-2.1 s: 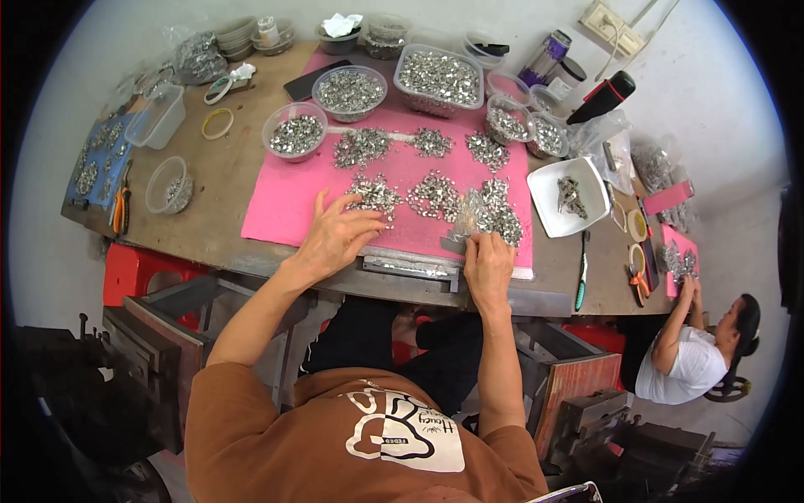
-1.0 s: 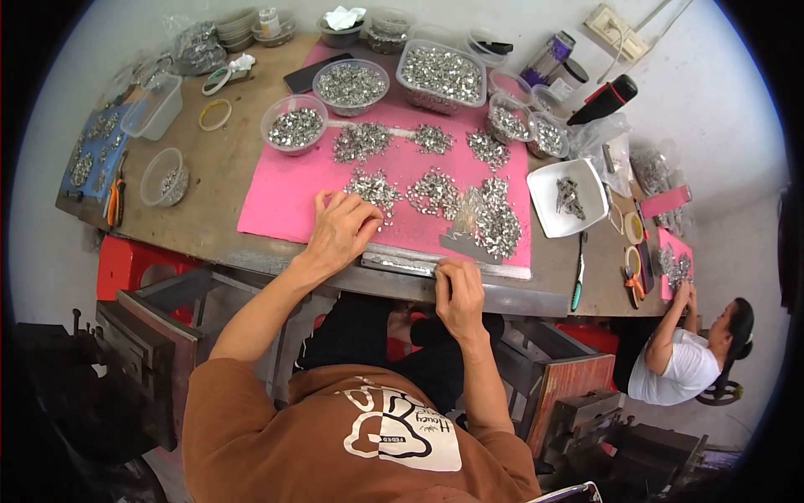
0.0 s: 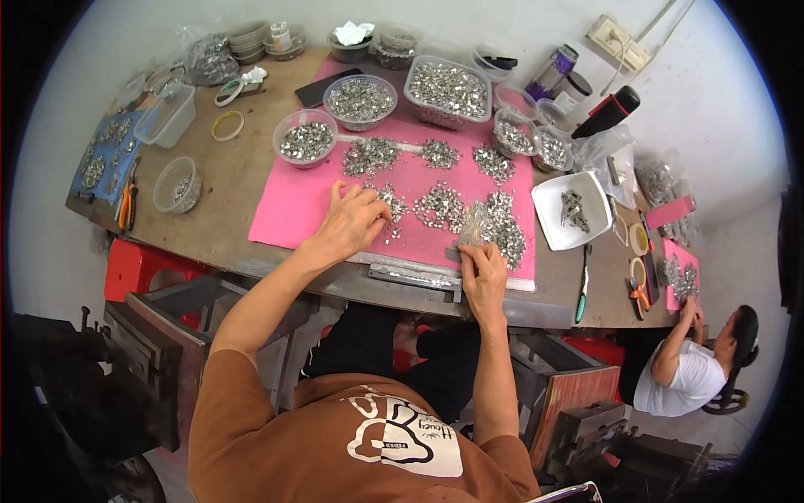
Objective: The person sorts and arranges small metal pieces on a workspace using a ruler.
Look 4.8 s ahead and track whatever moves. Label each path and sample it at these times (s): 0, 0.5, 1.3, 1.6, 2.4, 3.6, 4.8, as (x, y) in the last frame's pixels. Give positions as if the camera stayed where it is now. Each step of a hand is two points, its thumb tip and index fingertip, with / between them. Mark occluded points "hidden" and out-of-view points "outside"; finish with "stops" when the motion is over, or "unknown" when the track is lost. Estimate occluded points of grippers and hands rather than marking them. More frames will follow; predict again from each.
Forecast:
left hand: (383, 223)/(385, 219) (395, 227)/(396, 224) (402, 224)/(402, 222) (398, 229)/(400, 227) (174, 154)/(177, 146) (374, 154)/(374, 148) (413, 243)/(414, 235)
right hand: (465, 254)/(464, 247) (466, 255)/(466, 249) (468, 253)/(467, 248) (468, 255)/(468, 249) (473, 252)/(471, 247) (469, 255)/(470, 250) (452, 274)/(453, 275)

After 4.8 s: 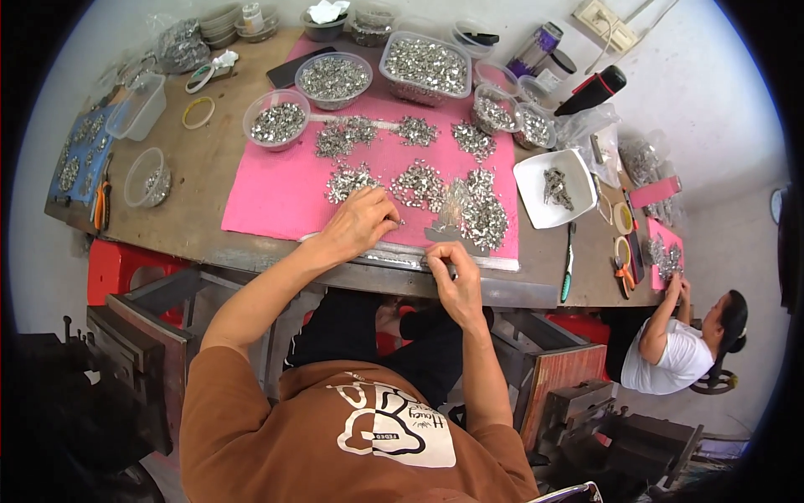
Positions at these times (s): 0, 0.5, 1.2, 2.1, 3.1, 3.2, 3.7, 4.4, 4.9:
left hand: (392, 224)/(393, 216) (392, 231)/(388, 225) (382, 234)/(381, 228) (381, 237)/(380, 233) (377, 256)/(376, 252) (377, 256)/(376, 252) (378, 259)/(378, 255) (382, 265)/(377, 251) (402, 274)/(415, 260)
right hand: (433, 255)/(435, 256) (426, 261)/(430, 261) (424, 265)/(427, 262) (440, 227)/(443, 224) (420, 265)/(423, 261) (418, 266)/(422, 261) (427, 262)/(431, 259) (424, 263)/(427, 259) (440, 236)/(449, 235)

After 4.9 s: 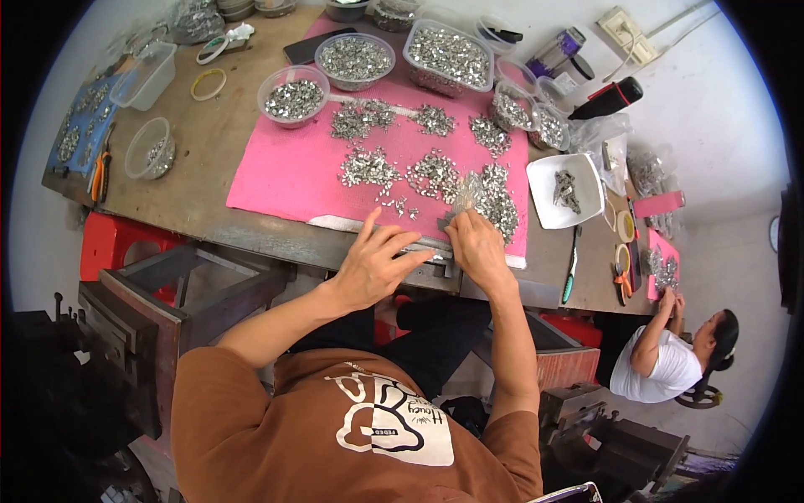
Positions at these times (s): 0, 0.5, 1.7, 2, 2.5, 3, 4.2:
left hand: (409, 263)/(424, 251) (418, 280)/(416, 272) (413, 286)/(413, 282) (407, 262)/(405, 258) (401, 215)/(398, 208) (367, 202)/(366, 201) (396, 206)/(396, 201)
right hand: (449, 228)/(458, 228) (431, 273)/(438, 271) (429, 257)/(433, 253) (431, 253)/(432, 249) (413, 216)/(417, 213) (410, 217)/(413, 214) (424, 230)/(429, 227)

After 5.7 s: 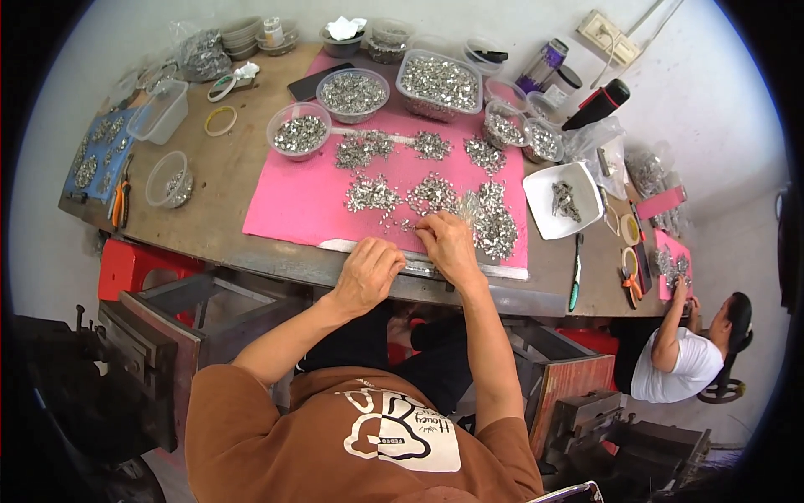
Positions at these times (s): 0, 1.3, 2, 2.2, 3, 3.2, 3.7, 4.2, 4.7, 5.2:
left hand: (400, 263)/(398, 260) (392, 234)/(395, 219) (167, 177)/(162, 169) (184, 167)/(175, 149) (408, 230)/(407, 224) (406, 229)/(405, 225) (410, 264)/(408, 260) (410, 271)/(409, 266) (401, 265)/(402, 253) (403, 223)/(399, 218)
right hand: (418, 232)/(423, 229) (417, 272)/(415, 266) (421, 228)/(425, 227) (424, 230)/(427, 229) (442, 237)/(439, 224) (438, 236)/(439, 230) (433, 233)/(440, 231) (434, 260)/(436, 258) (423, 269)/(426, 267) (420, 270)/(423, 264)

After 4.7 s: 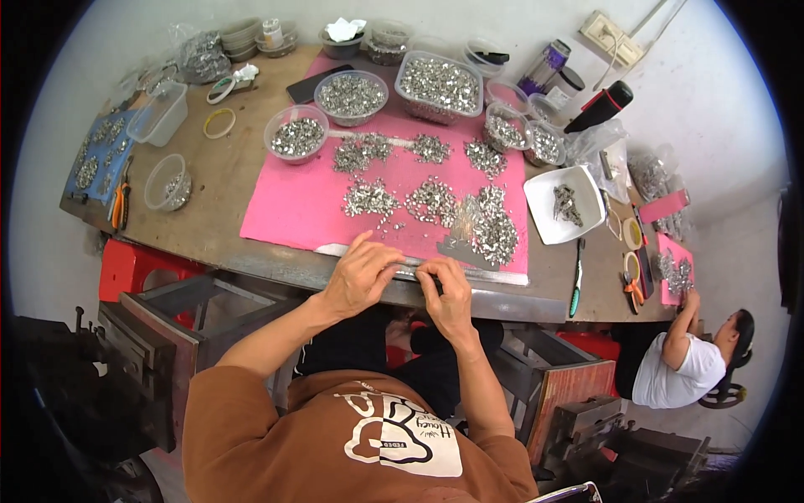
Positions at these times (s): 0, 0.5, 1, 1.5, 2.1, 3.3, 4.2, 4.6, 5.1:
long steel jig bar: (406, 272) (406, 272) (406, 272) (406, 272) (406, 272) (559, 380) (591, 431) stops
left hand: (398, 268)/(399, 256) (401, 225)/(397, 220) (405, 247)/(405, 241) (407, 230)/(406, 225) (408, 231)/(408, 225) (527, 343)/(543, 334) (571, 437)/(594, 414) (550, 444)/(589, 416) (558, 448)/(594, 422)
right hand: (421, 272)/(424, 270) (418, 273)/(421, 268) (423, 238)/(430, 236) (430, 251)/(434, 248) (421, 272)/(425, 270) (538, 405)/(564, 397) outside outside unknown

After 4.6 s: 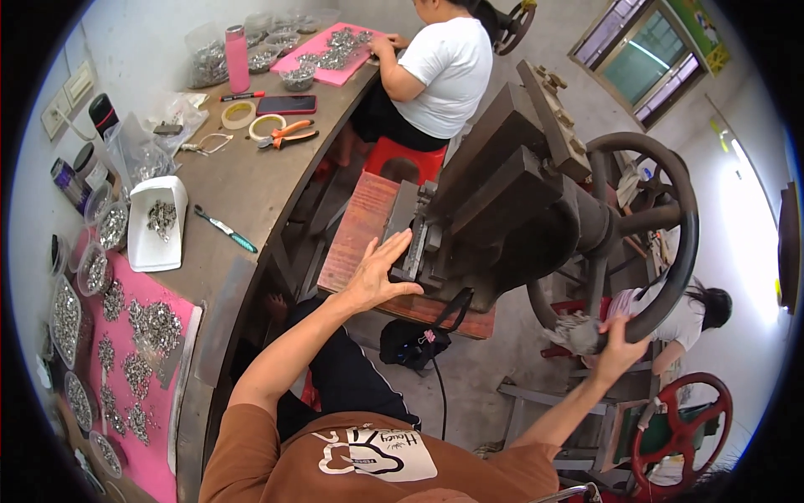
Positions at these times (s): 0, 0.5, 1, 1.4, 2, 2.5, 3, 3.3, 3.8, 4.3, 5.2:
long steel jig bar: (416, 251) (423, 240) (422, 238) (421, 236) (419, 221) (417, 259) (237, 347) (200, 399) (195, 396) (189, 415) (188, 410)
left hand: (422, 294)/(410, 231) (437, 279)/(426, 221) unknown
right hand: (624, 310)/(631, 311) (669, 273)/(673, 269) (688, 220)/(691, 211) (666, 285)/(692, 276) (694, 209)/(702, 195) (632, 264)/(644, 246) (268, 321)/(246, 310) (217, 373)/(194, 367) (208, 389)/(183, 366) (206, 389)/(188, 369) (191, 374)/(186, 376)

